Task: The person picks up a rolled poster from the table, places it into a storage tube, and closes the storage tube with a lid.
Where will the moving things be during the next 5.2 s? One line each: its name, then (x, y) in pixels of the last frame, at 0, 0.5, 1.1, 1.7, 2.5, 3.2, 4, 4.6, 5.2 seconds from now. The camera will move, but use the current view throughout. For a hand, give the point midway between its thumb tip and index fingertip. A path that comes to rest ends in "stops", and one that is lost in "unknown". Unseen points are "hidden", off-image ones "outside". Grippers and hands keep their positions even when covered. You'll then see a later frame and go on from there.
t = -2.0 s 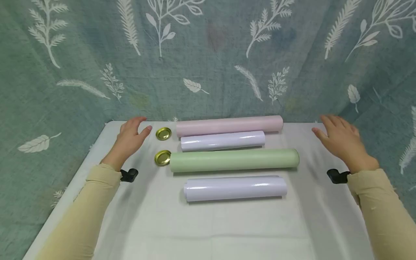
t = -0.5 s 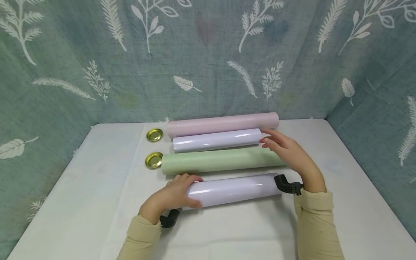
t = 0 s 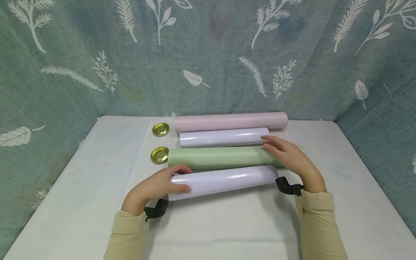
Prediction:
glossy white rolled poster: (223, 181) (206, 175) (200, 172) (197, 173) (167, 169) (157, 166) (156, 161) (148, 155) (147, 154)
green storage tube: (236, 157) (237, 155) (238, 158) (238, 159) (243, 156) (251, 153) (268, 161) (271, 161) (278, 162)
left hand: (183, 180) (161, 161) (152, 153) (150, 153) (118, 155) (104, 155) (100, 154) (92, 153) (87, 154)
right hand: (255, 142) (250, 151) (238, 158) (234, 160) (239, 158) (248, 155) (262, 161) (244, 159) (243, 161)

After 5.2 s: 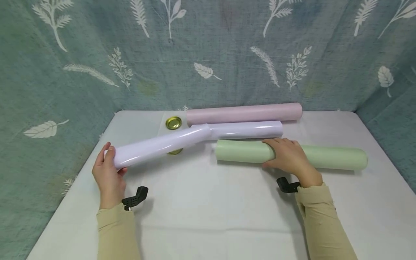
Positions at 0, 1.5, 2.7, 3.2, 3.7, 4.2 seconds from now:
glossy white rolled poster: (159, 146) (167, 157) (167, 155) (163, 154) (157, 150) (151, 152)
green storage tube: (291, 155) (297, 157) (299, 156) (297, 156) (293, 157) (290, 158)
left hand: (105, 145) (114, 146) (113, 146) (106, 145) (146, 142) (175, 147)
right hand: (254, 154) (260, 157) (263, 154) (259, 155) (256, 157) (254, 156)

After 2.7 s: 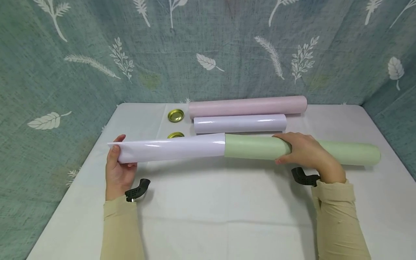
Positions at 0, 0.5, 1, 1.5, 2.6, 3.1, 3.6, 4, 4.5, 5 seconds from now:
glossy white rolled poster: (169, 149) (165, 147) (159, 143) (153, 146) (151, 144) (149, 145) (152, 148) (158, 143) (165, 141) (179, 142)
green storage tube: (302, 151) (300, 151) (297, 151) (293, 153) (293, 152) (292, 152) (287, 152) (286, 152) (288, 152) (294, 151)
left hand: (115, 139) (108, 138) (148, 135) (177, 140) (181, 141) (187, 145) (201, 148) (204, 148) (202, 145) (203, 153)
right hand: (266, 149) (262, 150) (259, 151) (256, 150) (257, 153) (257, 151) (253, 152) (250, 152) (240, 150) (244, 149)

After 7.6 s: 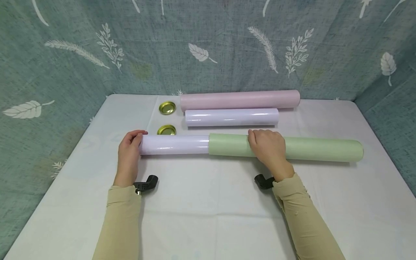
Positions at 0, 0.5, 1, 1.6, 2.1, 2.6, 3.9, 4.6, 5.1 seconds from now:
glossy white rolled poster: (181, 144) (182, 144) (184, 143) (185, 143) (186, 143) (185, 144) (189, 144) (191, 143) (193, 143)
left hand: (136, 132) (145, 133) (151, 137) (153, 137) (154, 136) (154, 136) (163, 140) (168, 141) (170, 140)

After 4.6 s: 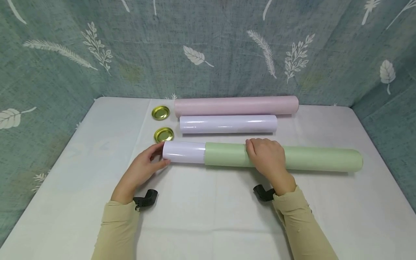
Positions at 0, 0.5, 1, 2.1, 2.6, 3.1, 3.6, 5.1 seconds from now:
glossy white rolled poster: (186, 152) (188, 152) (189, 152) (192, 153) (192, 153) (192, 153) (193, 153) (199, 153)
left hand: (161, 150) (164, 150) (165, 150) (171, 158) (171, 159) (172, 158) (174, 156) (184, 152)

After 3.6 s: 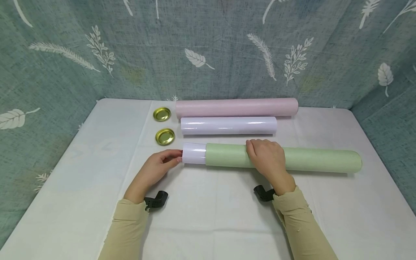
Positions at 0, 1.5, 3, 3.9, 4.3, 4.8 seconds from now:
glossy white rolled poster: (194, 153) (200, 153) (204, 154) hidden hidden hidden
left hand: (175, 156) (185, 152) (194, 153) (198, 156) (200, 160) (201, 161)

